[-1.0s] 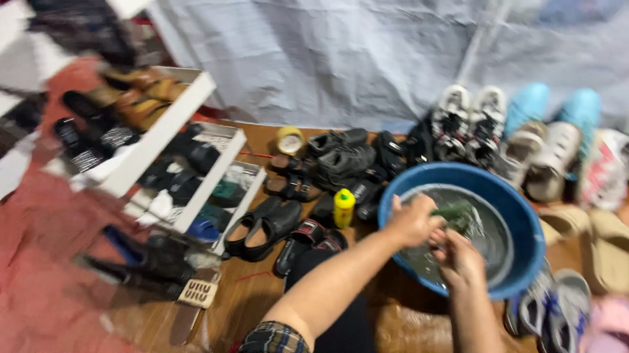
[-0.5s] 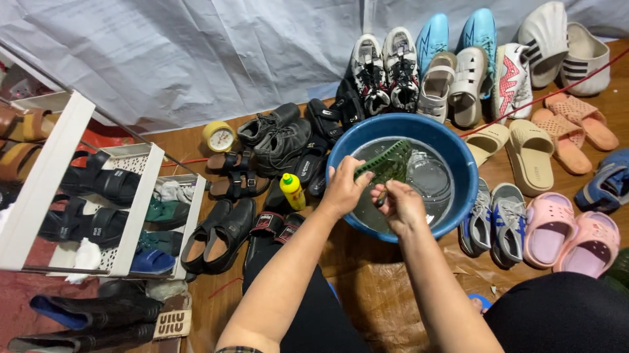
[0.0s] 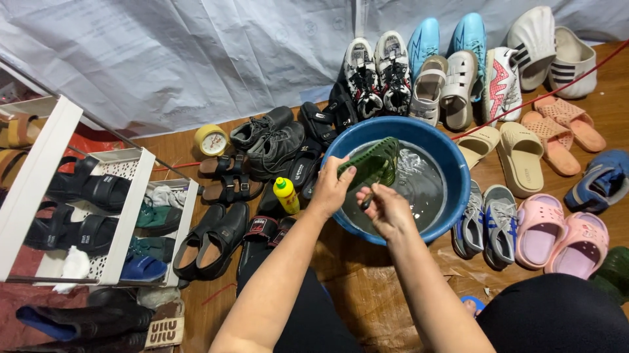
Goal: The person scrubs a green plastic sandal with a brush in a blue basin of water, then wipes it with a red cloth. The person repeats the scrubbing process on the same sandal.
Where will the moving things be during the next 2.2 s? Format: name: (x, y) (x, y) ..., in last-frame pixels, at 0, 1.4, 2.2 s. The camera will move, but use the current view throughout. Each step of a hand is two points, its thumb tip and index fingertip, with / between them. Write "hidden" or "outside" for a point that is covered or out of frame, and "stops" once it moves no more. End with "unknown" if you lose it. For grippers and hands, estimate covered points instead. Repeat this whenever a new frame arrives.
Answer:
thin scrubbing brush: (371, 194) (357, 192) (360, 201)
left hand: (352, 166)/(345, 164) (347, 161)/(341, 161) (341, 159)/(336, 166)
right hand: (370, 187)/(371, 187) (353, 195)/(357, 191) (355, 196)/(361, 193)

